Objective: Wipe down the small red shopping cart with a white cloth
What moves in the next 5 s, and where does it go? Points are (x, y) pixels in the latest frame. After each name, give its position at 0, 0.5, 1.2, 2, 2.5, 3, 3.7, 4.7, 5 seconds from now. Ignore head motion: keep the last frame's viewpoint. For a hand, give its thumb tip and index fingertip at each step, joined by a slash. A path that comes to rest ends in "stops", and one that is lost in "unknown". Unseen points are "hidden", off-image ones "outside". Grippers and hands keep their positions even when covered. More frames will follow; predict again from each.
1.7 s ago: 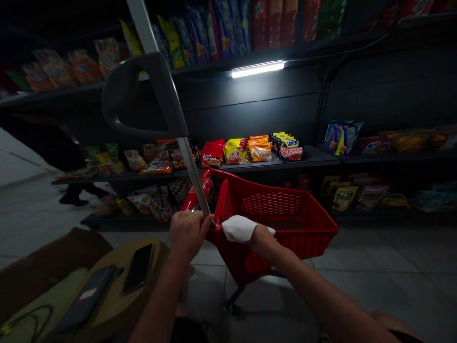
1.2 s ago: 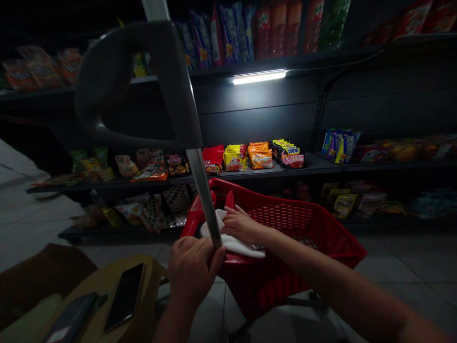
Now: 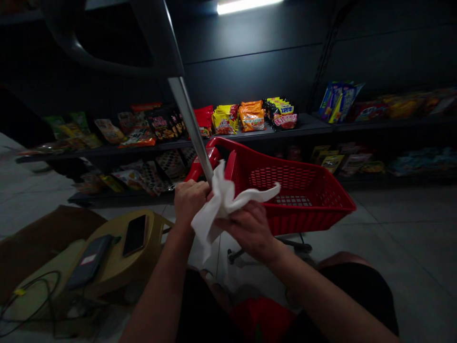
small red shopping cart: (275, 195) (273, 188) (268, 183) (260, 186) (261, 185) (265, 186) (259, 188) (249, 186) (245, 188)
white cloth: (223, 205) (234, 216) (265, 218) (245, 242) (257, 237) (244, 239) (290, 209) (280, 225) (251, 216)
left hand: (218, 190)/(209, 197) (224, 186)/(214, 191) (230, 185)/(218, 195) (223, 183)/(214, 190) (219, 182)/(211, 189) (217, 182)/(209, 184) (245, 194)/(243, 181) (269, 217)/(266, 213) (234, 209)/(234, 207)
right hand: (231, 220)/(218, 217) (235, 229)/(230, 224) (261, 226)/(260, 214) (245, 246)/(241, 244) (255, 234)/(255, 232) (242, 226)/(242, 222) (297, 210)/(287, 202) (278, 212)/(280, 214) (283, 210)/(282, 215)

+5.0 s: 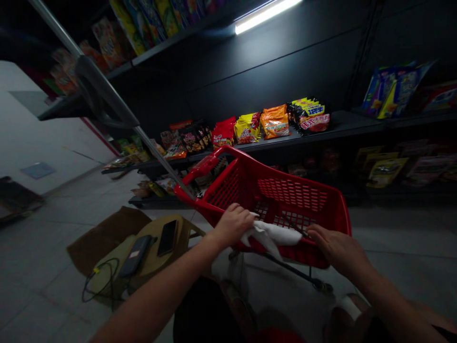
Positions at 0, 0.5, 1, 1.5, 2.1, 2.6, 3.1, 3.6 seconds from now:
white cloth: (270, 234) (273, 236) (298, 243) (218, 210) (220, 225) (253, 219) (248, 216) (239, 217)
left hand: (251, 224)/(252, 221) (255, 224)/(253, 223) (276, 231)/(273, 229) (208, 225)/(209, 211) (229, 225)/(226, 215) (259, 224)/(249, 213) (251, 221)/(242, 213) (243, 222)/(236, 210)
right hand: (309, 231)/(310, 237) (306, 225)/(297, 219) (314, 218)/(305, 222) (296, 241)/(300, 238) (298, 240)/(305, 241) (292, 237)/(300, 238) (294, 247)/(302, 246) (299, 244)/(306, 245)

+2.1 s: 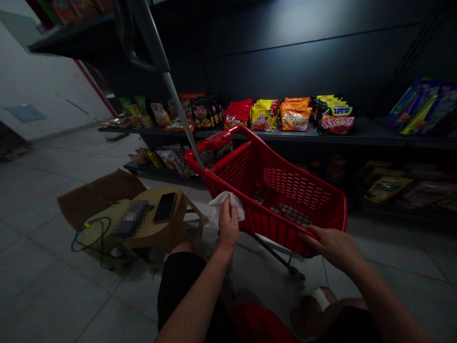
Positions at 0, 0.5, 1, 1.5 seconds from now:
small red shopping cart: (270, 192) (276, 189) stops
white cloth: (226, 205) (259, 206) (252, 202) (243, 202)
left hand: (236, 207)/(233, 196) (265, 211)/(256, 199) (255, 207)/(247, 198) (246, 207)/(241, 194)

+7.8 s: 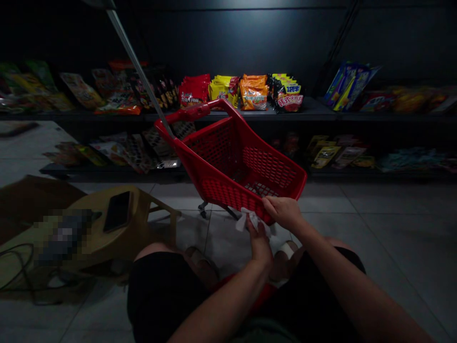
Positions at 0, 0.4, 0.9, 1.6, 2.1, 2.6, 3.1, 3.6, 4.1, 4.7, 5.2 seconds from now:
small red shopping cart: (232, 162) (235, 162) (240, 167) (233, 169) (243, 179) (251, 171) (258, 160) (267, 155) (258, 161) stops
white cloth: (248, 219) (260, 227) (229, 162) (198, 161) (205, 175) (228, 180) (250, 197) (241, 187) (207, 201) (210, 209) (215, 215)
left hand: (260, 220)/(246, 213) (273, 228)/(261, 218) (241, 184)/(244, 174) (201, 168)/(204, 164) (208, 181)/(212, 177) (228, 185)/(235, 180) (247, 222)/(253, 215) (243, 214)/(237, 201) (225, 215)/(216, 205) (224, 215)/(214, 205) (221, 215)/(217, 209)
right hand: (263, 199)/(267, 207) (264, 200)/(265, 206) (277, 182)/(277, 188) (262, 192)/(266, 199) (268, 209)/(273, 215) (264, 230)/(269, 226) (279, 186)/(274, 180) (295, 178)/(299, 161) (274, 183)/(280, 166) (267, 186)/(261, 185) (266, 186)/(259, 186)

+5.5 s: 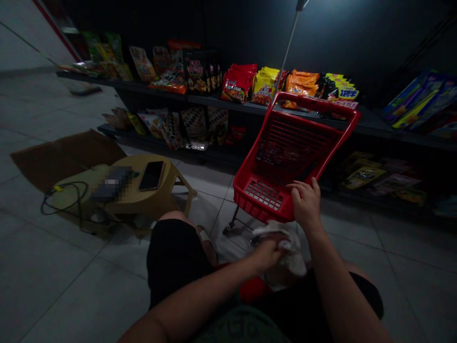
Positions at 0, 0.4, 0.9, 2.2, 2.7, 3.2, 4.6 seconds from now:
white cloth: (281, 250) (232, 200) (258, 221) (223, 202) (264, 231) (266, 236) (248, 206)
left hand: (283, 241)/(283, 233) (229, 193)/(224, 190) (260, 221)/(253, 214) (228, 200)/(223, 198) (262, 223)/(255, 221) (268, 230)/(261, 228) (252, 221)/(253, 214)
right hand: (295, 189)/(286, 188) (298, 189)/(289, 187) (285, 192)/(282, 190) (279, 191)/(275, 189) (284, 191)/(281, 188) (265, 191)/(263, 189) (265, 193)/(261, 182)

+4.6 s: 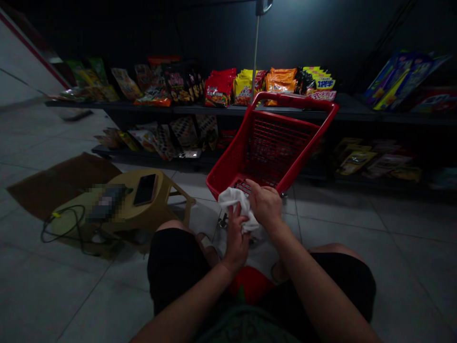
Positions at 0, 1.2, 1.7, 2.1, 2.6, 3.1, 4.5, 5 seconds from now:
small red shopping cart: (268, 152) (270, 157) (262, 155) (263, 154) (263, 157) (261, 161) (270, 163) (278, 162)
white cloth: (237, 206) (218, 192) (231, 222) (230, 222) (229, 222) (229, 204) (199, 174) (301, 172)
left hand: (242, 220)/(243, 213) (223, 207)/(220, 202) (236, 218)/(232, 212) unknown
right hand: (252, 191)/(247, 181) (268, 179)/(267, 189) (254, 180)/(255, 190) (254, 180)/(255, 190) (251, 179)/(253, 189) (255, 180)/(254, 180) (304, 163)/(311, 174) (311, 162)/(318, 171)

